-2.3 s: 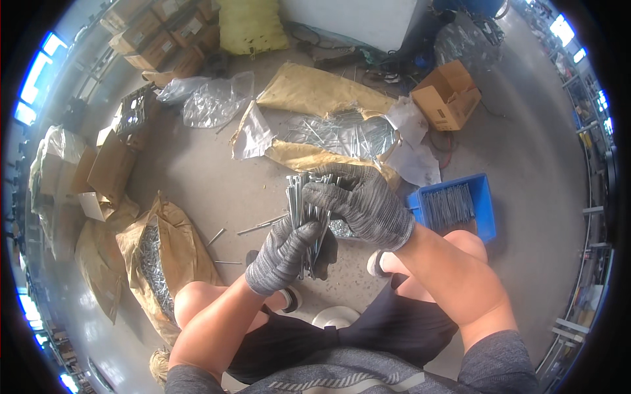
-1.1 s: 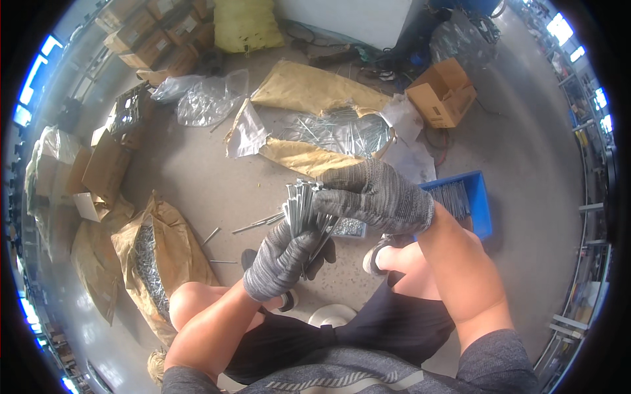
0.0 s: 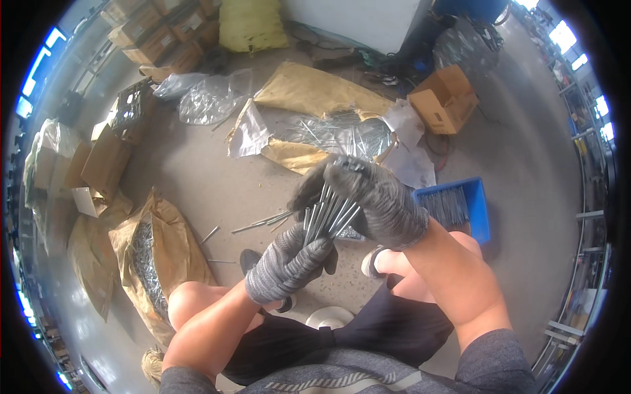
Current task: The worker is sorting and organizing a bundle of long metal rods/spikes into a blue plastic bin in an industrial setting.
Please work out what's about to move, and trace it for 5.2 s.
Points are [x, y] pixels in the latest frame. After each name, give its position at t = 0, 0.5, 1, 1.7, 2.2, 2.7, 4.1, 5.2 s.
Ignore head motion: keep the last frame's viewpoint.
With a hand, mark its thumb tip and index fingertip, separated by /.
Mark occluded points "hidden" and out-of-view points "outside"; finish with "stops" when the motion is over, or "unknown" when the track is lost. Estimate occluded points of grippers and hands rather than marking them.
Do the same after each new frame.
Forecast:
bundle of long metal rods: [325, 214] [330, 210] [319, 205] [312, 227] [279, 217] [297, 218] [315, 210] [213, 173]
left hand: [330, 242]/[337, 251] [327, 238]/[335, 240] [318, 228]/[327, 242] [328, 241]/[322, 250] [271, 203]/[305, 188] [316, 216]/[323, 234] [320, 222]/[327, 234] [242, 191]/[249, 201]
right hand: [328, 176]/[301, 193] [348, 163]/[307, 179] [328, 174]/[304, 177] [437, 95]/[430, 144] [286, 258]/[274, 237] [286, 201]/[275, 223] [308, 171]/[287, 177] [333, 219]/[333, 215]

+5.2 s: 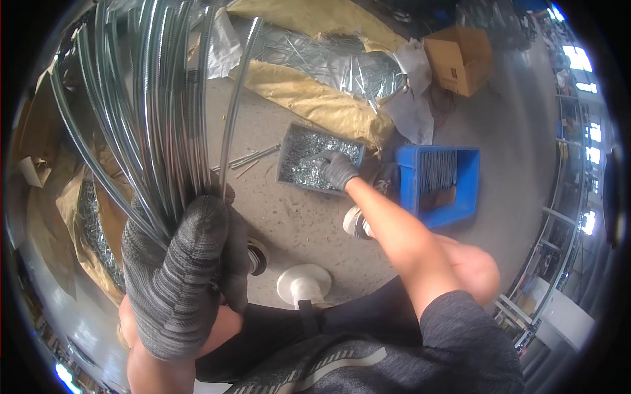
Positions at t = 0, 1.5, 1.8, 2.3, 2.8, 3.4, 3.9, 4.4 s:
bundle of long metal rods: [158, 138] [292, 205] [312, 193] [322, 214] [323, 204] [310, 218] [153, 207] [108, 195]
handful of small metal washers: [323, 161] [449, 208] [456, 209] [453, 224] [445, 205] hidden hidden hidden
left hand: [225, 184]/[234, 186] [338, 264]/[311, 255] [354, 248]/[323, 242] [355, 260]/[333, 255] [358, 259]/[334, 255] [335, 248]/[322, 258] [183, 228]/[200, 205] [132, 212]/[135, 185]
right hand: [324, 164]/[323, 159] [467, 196]/[446, 179] [471, 198]/[457, 185] [462, 213]/[446, 207] [435, 212]/[404, 182] [397, 227]/[369, 204] [368, 248]/[380, 167] [380, 252]/[365, 148]

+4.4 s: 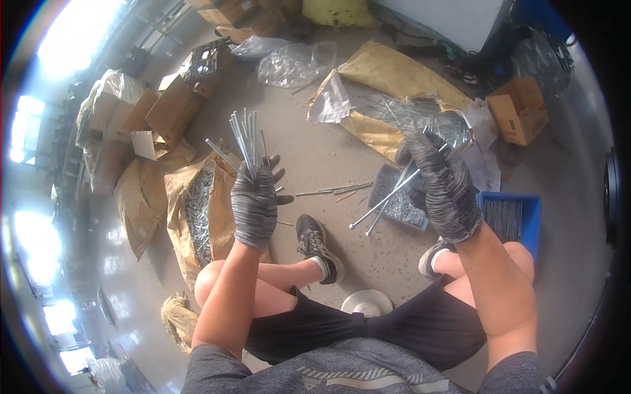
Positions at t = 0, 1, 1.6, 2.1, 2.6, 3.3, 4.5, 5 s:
bundle of long metal rods: [251, 153] [380, 162] [383, 160] [386, 166] [389, 174] [388, 174] [398, 194] [392, 188]
left hand: [267, 165]/[269, 157] [396, 182]/[398, 202] [399, 188]/[397, 189] [397, 191]/[393, 198] [398, 199]/[394, 205] [401, 198]/[397, 205] [407, 217]/[401, 222] [403, 213]/[395, 219]
right hand: [410, 185]/[405, 140] [430, 146]/[413, 146] [463, 142]/[446, 151] [454, 145]/[441, 145] [451, 162]/[438, 157] [460, 154]/[441, 152] [454, 173]/[447, 171] [465, 161]/[449, 157]

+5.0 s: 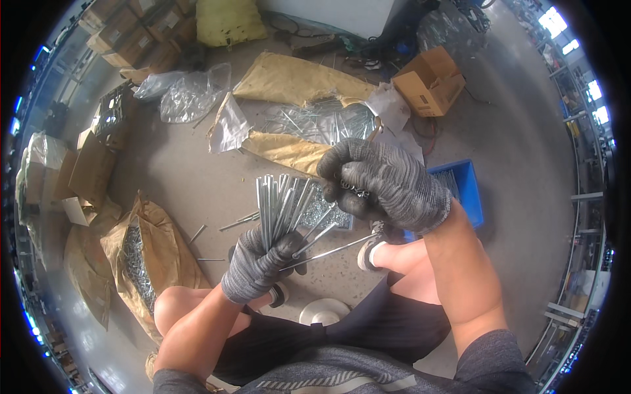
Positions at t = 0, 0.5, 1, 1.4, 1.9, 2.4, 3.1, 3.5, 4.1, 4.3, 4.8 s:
bundle of long metal rods: [282, 217] [282, 217] [284, 221] [288, 229] [288, 231] [284, 232] [287, 231] [289, 240] [284, 230] [281, 221] [282, 223]
handful of small metal washers: [353, 188] [340, 191] [341, 181] [346, 186] [344, 188] [342, 189] hidden hidden hidden hidden hidden
left hand: [297, 241]/[296, 245] [296, 243]/[297, 249] [300, 245]/[297, 252] [303, 253]/[306, 252] [304, 258]/[308, 257] [300, 261]/[306, 258] [301, 258]/[305, 260] [301, 266]/[306, 265] [294, 255]/[307, 260] [283, 248]/[303, 252] [289, 246]/[303, 242]
right hand: [347, 173]/[329, 173] [331, 182]/[321, 180] [329, 210]/[324, 192] [332, 203]/[331, 198] [328, 201]/[317, 192] [335, 175]/[318, 179] [324, 198]/[311, 189] [323, 206]/[309, 204] [309, 191]/[292, 182] [315, 197]/[294, 182] [312, 186]/[300, 181]

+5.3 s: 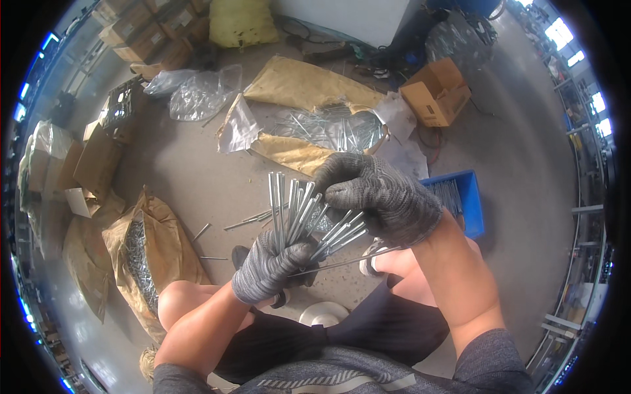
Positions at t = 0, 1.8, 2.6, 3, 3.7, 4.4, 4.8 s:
left hand: [309, 244]/[316, 252] [305, 242]/[325, 259] [301, 241]/[323, 258] [293, 235]/[319, 251] [295, 240]/[318, 257] [306, 245]/[322, 266] [294, 239]/[322, 258]
right hand: [335, 216]/[314, 192] [327, 184]/[319, 179] [329, 183]/[316, 185] [341, 182]/[321, 181] [325, 180]/[312, 178] [326, 201]/[316, 197] [333, 204]/[324, 203]

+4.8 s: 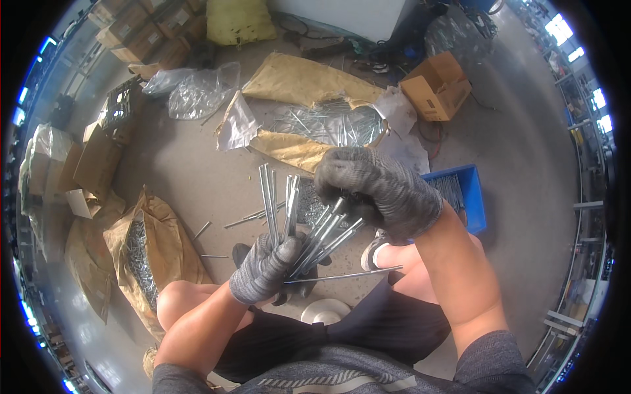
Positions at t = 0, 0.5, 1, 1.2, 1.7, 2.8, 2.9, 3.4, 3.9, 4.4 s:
left hand: [289, 237]/[319, 255] [294, 243]/[319, 263] [297, 237]/[315, 255] [296, 237]/[312, 260] [301, 236]/[314, 263] [301, 237]/[312, 257] [302, 237]/[312, 258] [304, 237]/[312, 255] [304, 236]/[312, 260] [308, 243]/[311, 261]
right hand: [326, 200]/[318, 199] [318, 222]/[306, 207] [352, 177]/[327, 174] [337, 179]/[317, 176] [331, 173]/[319, 183] [346, 176]/[323, 177] [343, 176]/[321, 176] [343, 176]/[323, 174] [332, 186]/[325, 182] [330, 199]/[327, 194]

